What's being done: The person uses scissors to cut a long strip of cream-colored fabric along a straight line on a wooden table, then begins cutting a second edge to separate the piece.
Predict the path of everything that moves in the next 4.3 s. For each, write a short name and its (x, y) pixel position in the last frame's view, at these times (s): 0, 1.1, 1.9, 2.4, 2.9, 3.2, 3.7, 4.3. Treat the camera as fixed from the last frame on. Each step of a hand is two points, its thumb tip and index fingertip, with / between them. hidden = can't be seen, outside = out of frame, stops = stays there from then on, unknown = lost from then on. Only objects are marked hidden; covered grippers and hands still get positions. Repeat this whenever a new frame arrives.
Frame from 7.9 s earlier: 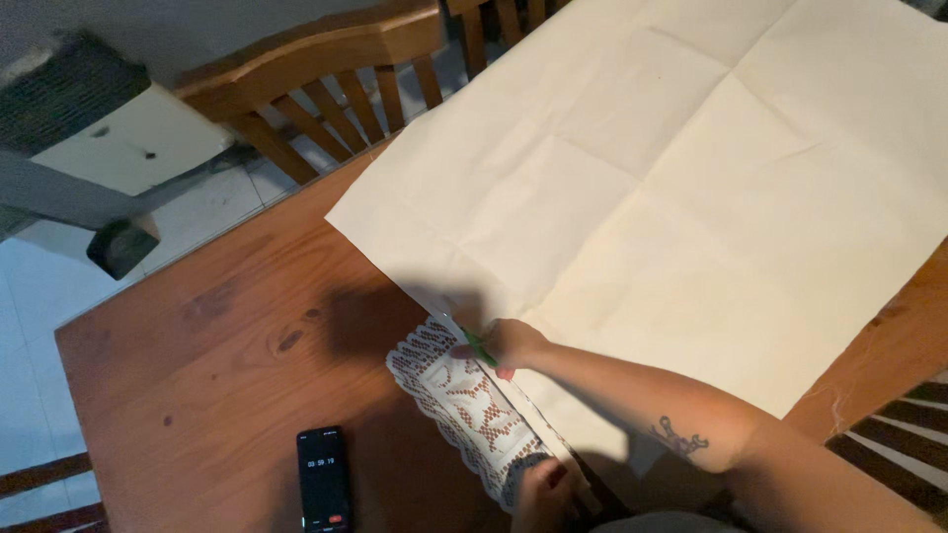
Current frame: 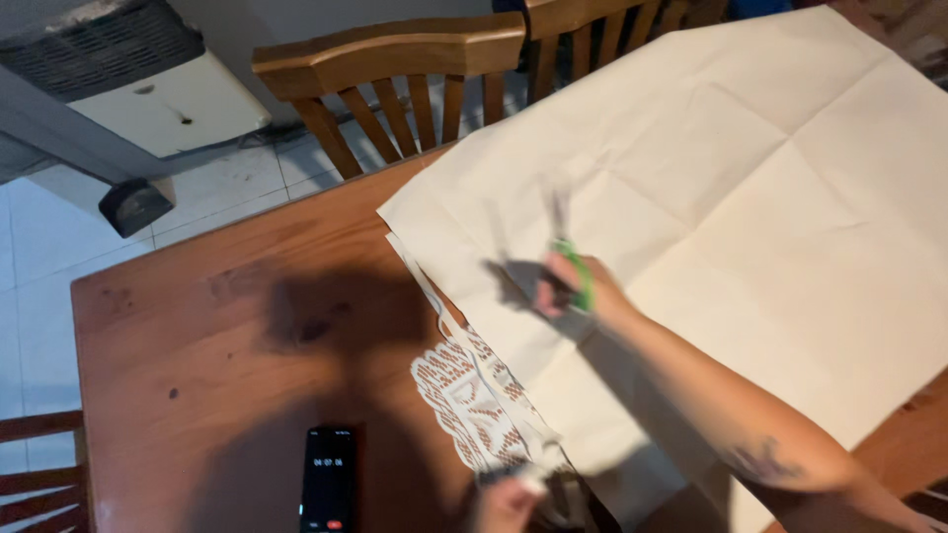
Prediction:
green-handled scissors: (567, 259) outside outside outside outside outside outside outside
large cream fabric sheet: (696, 237) (750, 262) (759, 282) (766, 292) (778, 317) (790, 329) (771, 314) (763, 312)
cream fabric strip: (496, 388) (329, 390) stops
left hand: (541, 493)/(544, 488) (480, 320)/(468, 318) outside outside outside outside outside outside
right hand: (549, 255)/(542, 302) outside/(686, 532) outside outside outside outside outside outside

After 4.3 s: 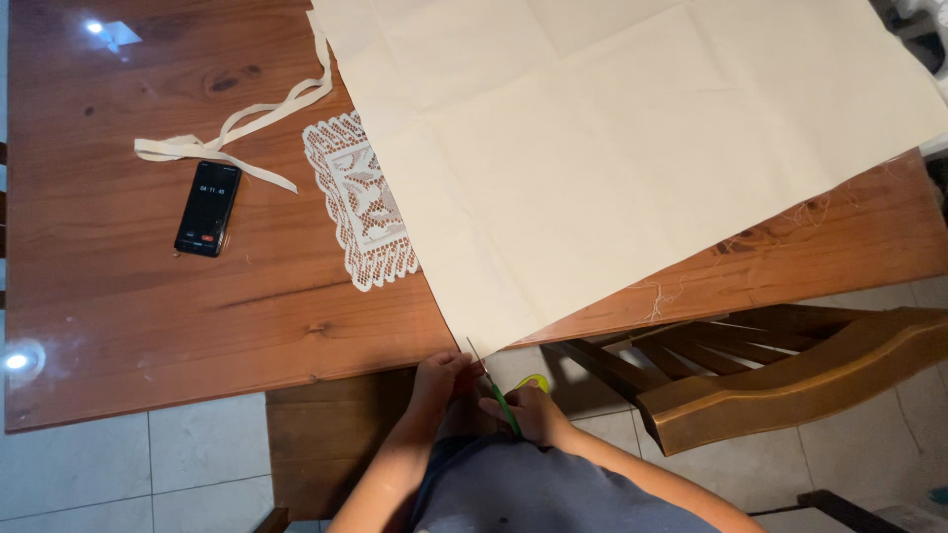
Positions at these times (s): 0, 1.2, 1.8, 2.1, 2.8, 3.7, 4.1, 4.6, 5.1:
green-handled scissors: (498, 392) (489, 379) (486, 374) (484, 369) (481, 356) (469, 343) (465, 332) (460, 326) (453, 318)
large cream fabric sheet: (592, 101) (569, 125) (557, 130) (552, 130) (552, 127) (544, 129) (543, 125) stops
left hand: (471, 357)/(473, 358) (473, 361)/(477, 360) (466, 362)/(470, 368) (460, 369)/(469, 369) (463, 377)/(471, 369) (470, 376)/(474, 377) (477, 382)/(483, 381) stops
right hand: (483, 404)/(512, 426) (471, 393)/(500, 413) (468, 380)/(495, 410) (463, 373)/(494, 394) (459, 357)/(493, 391) (450, 348)/(495, 363) (447, 336)/(450, 313) (441, 329)/(481, 350) (432, 318)/(463, 314)

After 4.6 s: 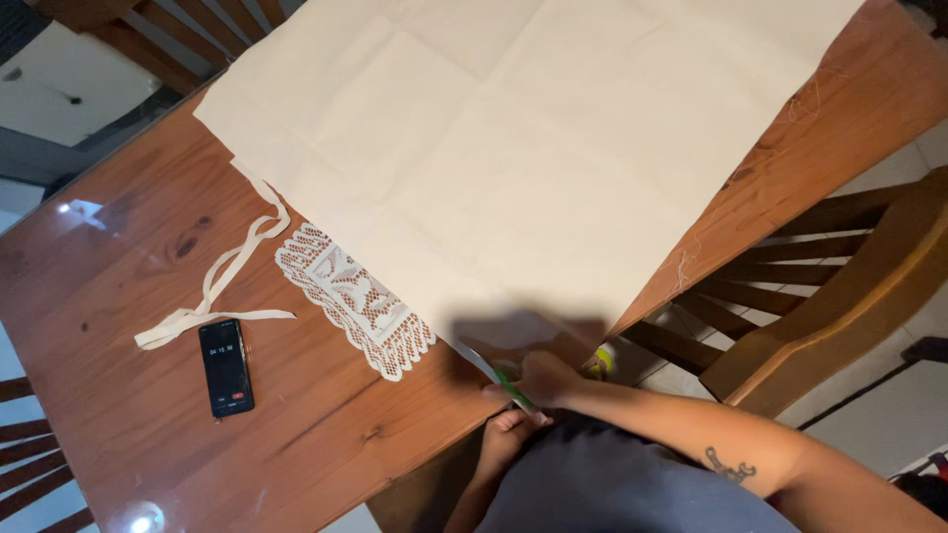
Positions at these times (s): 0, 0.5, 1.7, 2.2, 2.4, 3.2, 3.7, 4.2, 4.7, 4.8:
green-handled scissors: (502, 381) (492, 373) (472, 357) (465, 353) (467, 353) (462, 339) (460, 339) (449, 334) (441, 330) (438, 328)
large cream fabric sheet: (493, 145) (489, 145) (487, 143) (485, 144) (488, 145) (493, 139) (508, 129) (507, 131) (498, 125) (499, 125)
cream fabric strip: (535, 415) (526, 412) (519, 405) (513, 401) (512, 401) (493, 392) (475, 370) (468, 364) (456, 359) (457, 359)
left hand: (543, 417)/(550, 417) (541, 423)/(546, 419) (547, 427)/(536, 443) (545, 431)/(534, 447) (548, 430)/(536, 448) (450, 396)/(454, 380) (429, 317)/(435, 320) (430, 325)/(431, 323) (429, 325)/(430, 334) (430, 323)/(432, 333)
right hand: (487, 393)/(533, 395) (474, 388)/(500, 360) (451, 371)/(486, 373) (441, 363)/(491, 368) (444, 365)/(491, 374) (443, 354)/(483, 365) (447, 354)/(486, 367) (427, 337)/(470, 349) (425, 343)/(461, 350) (424, 342)/(443, 336)

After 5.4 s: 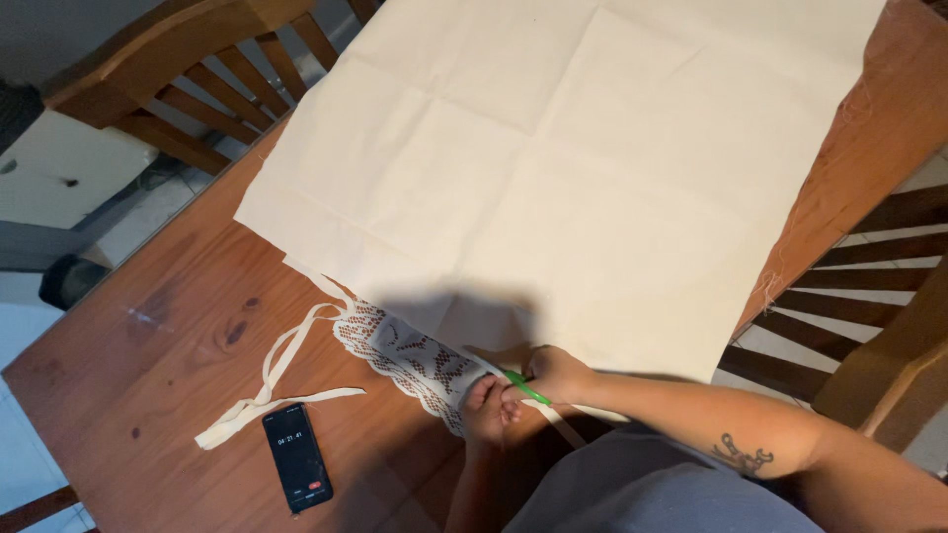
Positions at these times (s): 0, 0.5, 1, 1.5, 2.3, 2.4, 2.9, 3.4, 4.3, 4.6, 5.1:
green-handled scissors: (512, 378) (502, 371) (490, 364) (478, 359) (464, 349) (462, 348) (442, 336) (425, 328) (399, 315) stops
large cream fabric sheet: (545, 170) (540, 167) (539, 166) (539, 162) (532, 150) (528, 151) (527, 151) (526, 152) (530, 150) (523, 150) (536, 147)
cream fabric strip: (545, 412) (536, 404) (531, 402) (523, 398) (514, 387) (511, 385) (504, 376) (502, 374) (503, 376) (499, 377) (478, 355)
left hand: (503, 379)/(508, 380) (506, 390)/(506, 397) (507, 386)/(512, 400) (509, 387)/(518, 389) (519, 387)/(520, 389) (518, 387)/(520, 398) (520, 386)/(522, 396) (523, 386)/(528, 392) (525, 387)/(527, 390) (486, 389)/(497, 388) (388, 309)/(397, 318)
right hand: (506, 396)/(547, 389) (486, 385)/(537, 374) (478, 379)/(520, 393) (463, 376)/(504, 383) (471, 353)/(489, 374) (470, 350)/(490, 367) (425, 345)/(458, 352) (405, 344)/(446, 352) (376, 332)/(424, 339) (385, 335)/(427, 340) (409, 325)/(419, 334)

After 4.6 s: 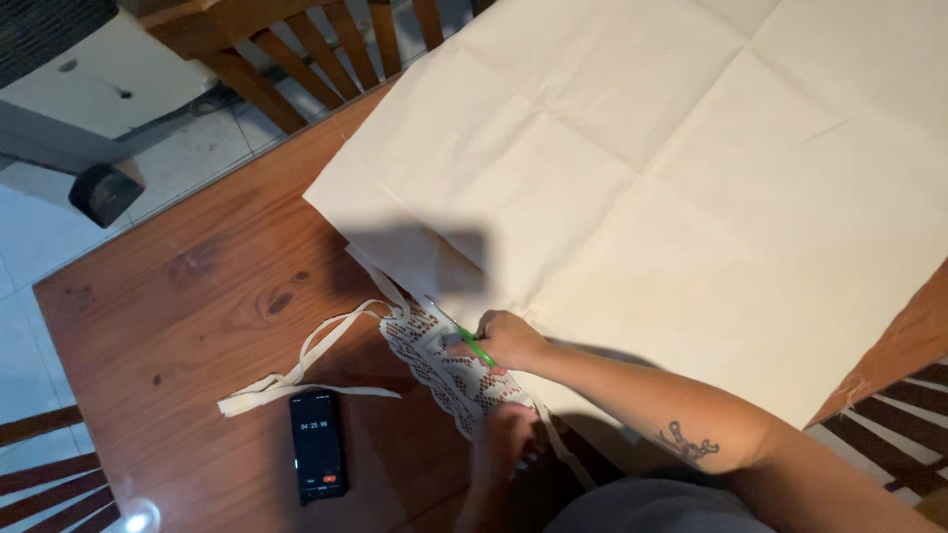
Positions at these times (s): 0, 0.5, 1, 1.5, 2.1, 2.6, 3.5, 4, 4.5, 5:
green-handled scissors: (467, 338) (464, 331) (455, 326) (444, 316) (430, 303) (421, 294) (402, 281) (389, 273) (374, 262) (361, 250)
cream fabric strip: (541, 412) (521, 382) (517, 379) (508, 365) (493, 357) (483, 350) (471, 347) stops
left hand: (525, 422)/(535, 422) (438, 313)/(444, 324) (444, 319)/(446, 320) (438, 328)/(442, 318) (447, 328)/(454, 326) (446, 323)/(455, 323) (454, 323)/(455, 323) (453, 324)/(459, 324) stops
right hand: (444, 352)/(486, 366) (473, 348)/(478, 358) (456, 335)/(473, 352) (442, 333)/(449, 330) (419, 320)/(438, 328) (402, 311)/(441, 320) (385, 294)/(412, 297) (394, 285)/(399, 294) (350, 277)/(396, 288) (335, 260)/(336, 209)

